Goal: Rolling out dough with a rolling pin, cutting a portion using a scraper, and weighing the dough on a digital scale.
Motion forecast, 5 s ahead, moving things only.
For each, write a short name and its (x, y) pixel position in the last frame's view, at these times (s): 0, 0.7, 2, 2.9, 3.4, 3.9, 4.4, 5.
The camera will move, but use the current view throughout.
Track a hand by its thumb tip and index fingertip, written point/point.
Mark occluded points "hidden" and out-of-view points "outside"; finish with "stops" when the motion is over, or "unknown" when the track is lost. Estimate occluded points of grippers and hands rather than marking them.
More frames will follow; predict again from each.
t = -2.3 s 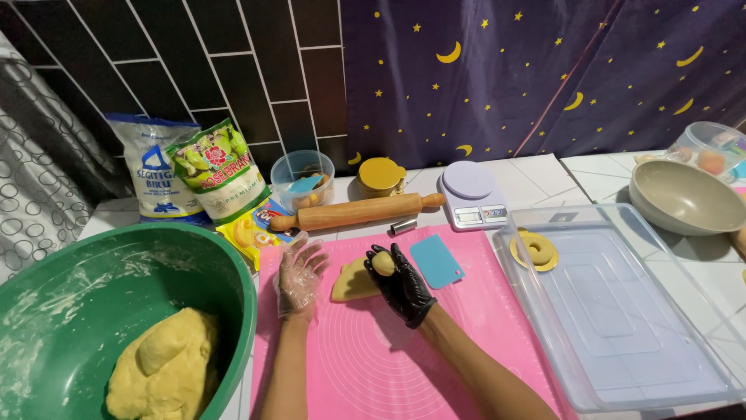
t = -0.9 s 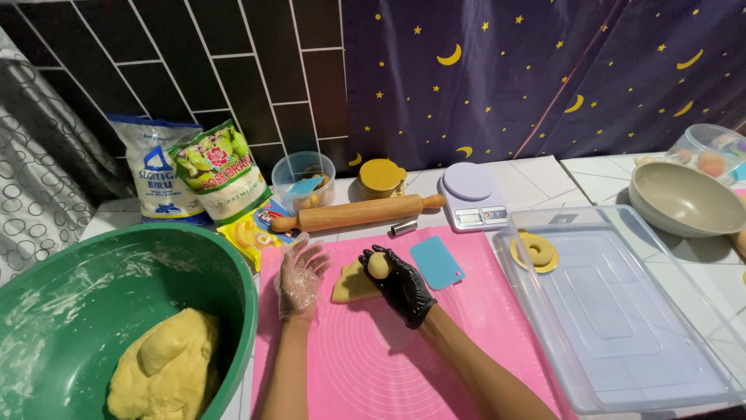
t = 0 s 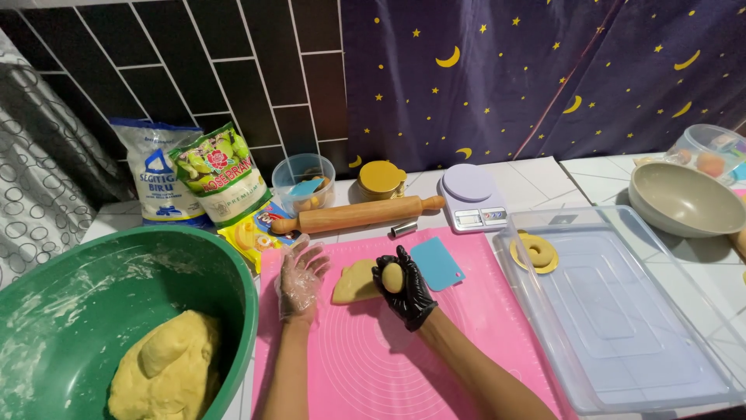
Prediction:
small yellow dough ball: (393, 278) (396, 281) (401, 282) (395, 284) (392, 280) (385, 266) (400, 291) (392, 291)
right hand: (396, 247)/(384, 257) (400, 250)/(393, 260) (408, 251)/(395, 258) (388, 257)/(392, 263) (389, 256)/(382, 253) (393, 250)/(382, 249) (398, 249)/(391, 273) (391, 252)/(379, 270)

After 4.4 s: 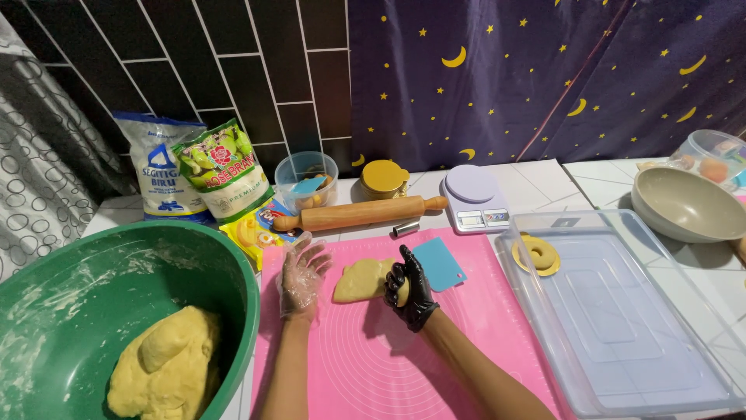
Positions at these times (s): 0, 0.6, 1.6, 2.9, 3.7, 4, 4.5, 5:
small yellow dough ball: (402, 291) (394, 291) (396, 282) (388, 270) (401, 282) (398, 262) (392, 265) (398, 269)
right hand: (401, 248)/(393, 272) (394, 251)/(382, 269) (402, 256)/(384, 260) (398, 248)/(385, 254) (407, 253)/(397, 258) (408, 245)/(388, 245) (400, 246)/(381, 245) (402, 247)/(386, 251)

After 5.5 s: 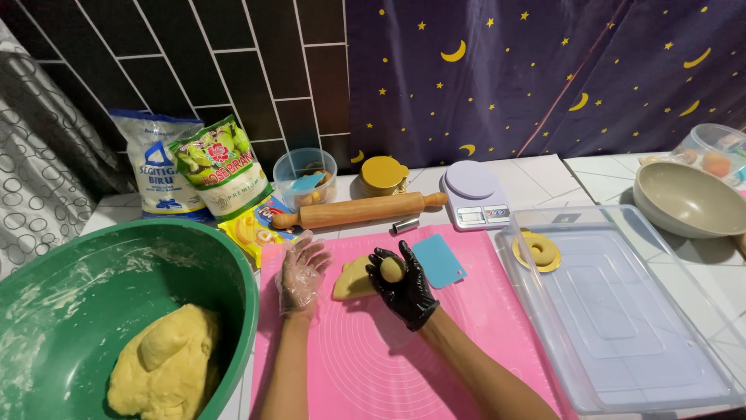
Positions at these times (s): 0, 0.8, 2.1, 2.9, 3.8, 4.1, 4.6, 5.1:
small yellow dough ball: (392, 270) (392, 268) (392, 267) (390, 266) (384, 259) (378, 270) (374, 264) (396, 265)
right hand: (397, 244)/(381, 251) (394, 246)/(382, 250) (398, 244)/(382, 251) (395, 247)/(378, 244) (390, 246)/(373, 243) (369, 269)/(376, 234) (381, 254)/(370, 241) (408, 242)/(376, 245)

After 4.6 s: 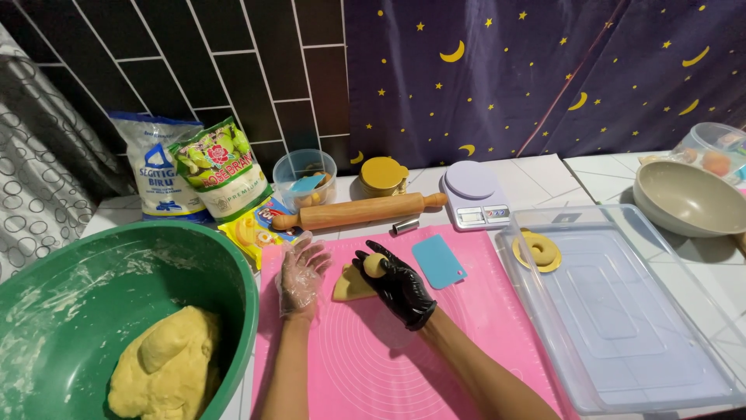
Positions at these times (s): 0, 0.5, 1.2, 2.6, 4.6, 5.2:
small yellow dough ball: (374, 265) (396, 266) (394, 276) (392, 264) (389, 260) (391, 267)
right hand: (381, 255)/(369, 242) (408, 242)/(375, 246) (394, 246)/(382, 243) (399, 244)/(380, 244) stops

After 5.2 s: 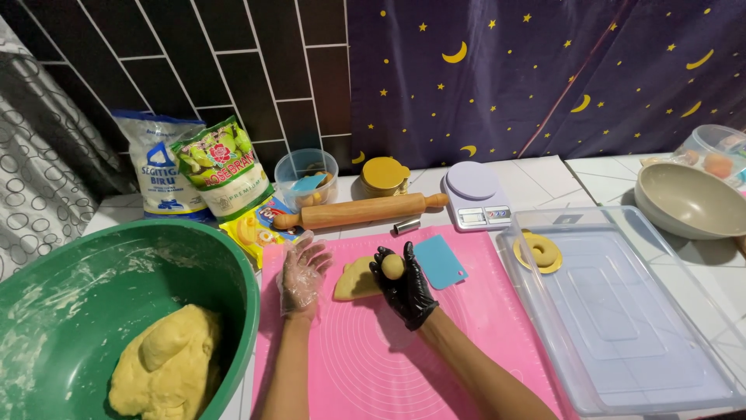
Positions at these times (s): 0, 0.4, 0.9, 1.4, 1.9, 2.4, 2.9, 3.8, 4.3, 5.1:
small yellow dough ball: (393, 267) (383, 266) (384, 268) (400, 282) (404, 275) (399, 272) (400, 274) (393, 264) (387, 264) (398, 272)
right hand: (402, 244)/(381, 248) (394, 245)/(378, 245) (397, 245)/(377, 246) (402, 251)/(398, 261) (408, 242)/(392, 245) (407, 245)/(398, 252) (410, 243)/(396, 250) (403, 244)/(388, 245) (399, 248)/(391, 248) (393, 247)/(393, 257)

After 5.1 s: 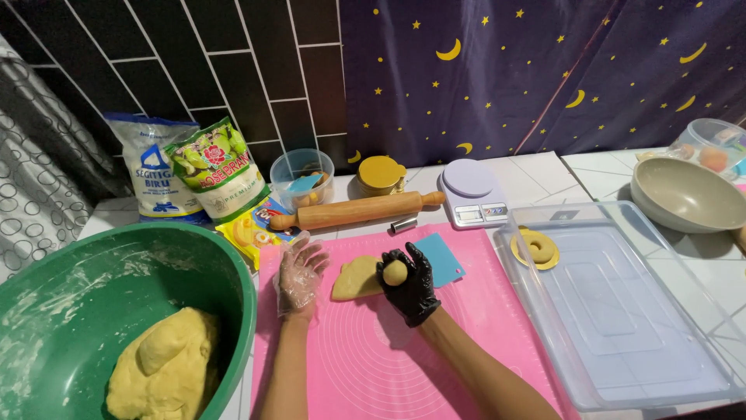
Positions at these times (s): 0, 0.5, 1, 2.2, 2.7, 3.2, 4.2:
right hand: (390, 248)/(390, 258) (405, 243)/(394, 253) (403, 239)/(388, 248) (399, 246)/(392, 258) (401, 241)/(384, 250) stops

